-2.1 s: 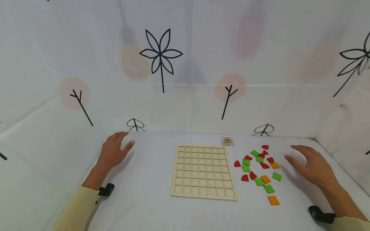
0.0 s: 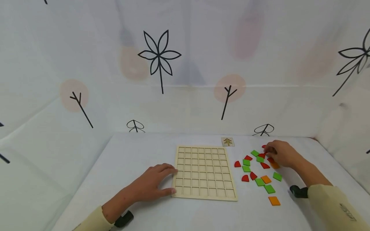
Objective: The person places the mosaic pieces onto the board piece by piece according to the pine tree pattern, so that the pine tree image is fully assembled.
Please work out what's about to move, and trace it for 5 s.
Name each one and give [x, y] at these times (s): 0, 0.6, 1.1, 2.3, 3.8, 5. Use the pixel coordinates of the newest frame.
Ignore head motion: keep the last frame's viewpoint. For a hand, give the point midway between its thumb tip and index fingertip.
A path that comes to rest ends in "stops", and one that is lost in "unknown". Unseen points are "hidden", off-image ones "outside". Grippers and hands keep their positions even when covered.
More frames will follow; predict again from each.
red triangle mosaic piece: [266, 153] [267, 152] hidden [238, 144] [202, 148] [200, 151]
right hand: [272, 156] [275, 156] [273, 157] [243, 146] [207, 151] [206, 151]

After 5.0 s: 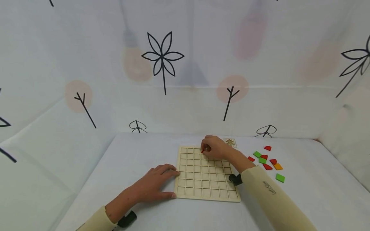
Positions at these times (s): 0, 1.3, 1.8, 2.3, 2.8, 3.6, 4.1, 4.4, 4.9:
red quarter-circle mosaic piece: [239, 166] [239, 166] [239, 165] [240, 165] [238, 162] [223, 156] [214, 155] [212, 155] [210, 156]
right hand: [208, 151] [241, 162] [243, 167] [245, 168] [244, 164] [230, 157] [220, 155] [218, 155] [215, 155]

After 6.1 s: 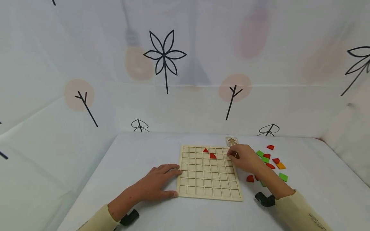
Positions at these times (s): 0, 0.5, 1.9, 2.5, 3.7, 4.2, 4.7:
red quarter-circle mosaic piece: [250, 179] [250, 179] [250, 180] [246, 172] [215, 147] [204, 146] [199, 154]
right hand: [233, 158] [247, 170] [255, 183] [251, 173] [220, 146] [210, 145] [205, 151]

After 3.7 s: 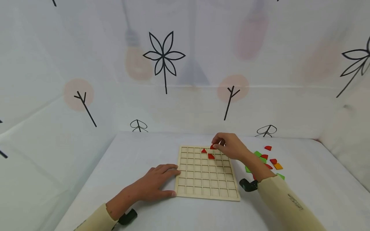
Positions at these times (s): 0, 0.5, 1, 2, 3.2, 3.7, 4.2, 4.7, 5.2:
red quarter-circle mosaic piece: [213, 147] [202, 146] [197, 153] stops
right hand: [218, 146] [208, 145] [203, 151] [203, 155] [233, 155] [247, 166] [252, 171] stops

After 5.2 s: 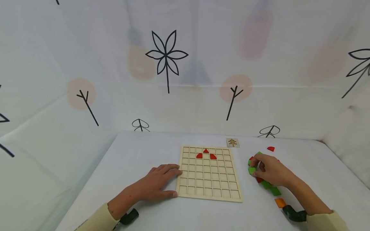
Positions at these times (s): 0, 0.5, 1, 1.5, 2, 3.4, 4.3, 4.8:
green square mosaic piece: [252, 170] [251, 171] [246, 168] [234, 162] [221, 156] [205, 156] stops
right hand: [257, 173] [257, 172] [252, 167] [240, 161] [227, 155] [211, 154] [212, 154] [224, 156]

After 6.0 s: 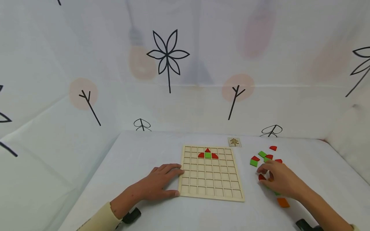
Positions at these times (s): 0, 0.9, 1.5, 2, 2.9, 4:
red quarter-circle mosaic piece: [261, 178] [260, 179] [260, 178] [257, 174] [236, 165] [223, 161]
right hand: [263, 180] [265, 182] [266, 181] [262, 175] [244, 167] [230, 162]

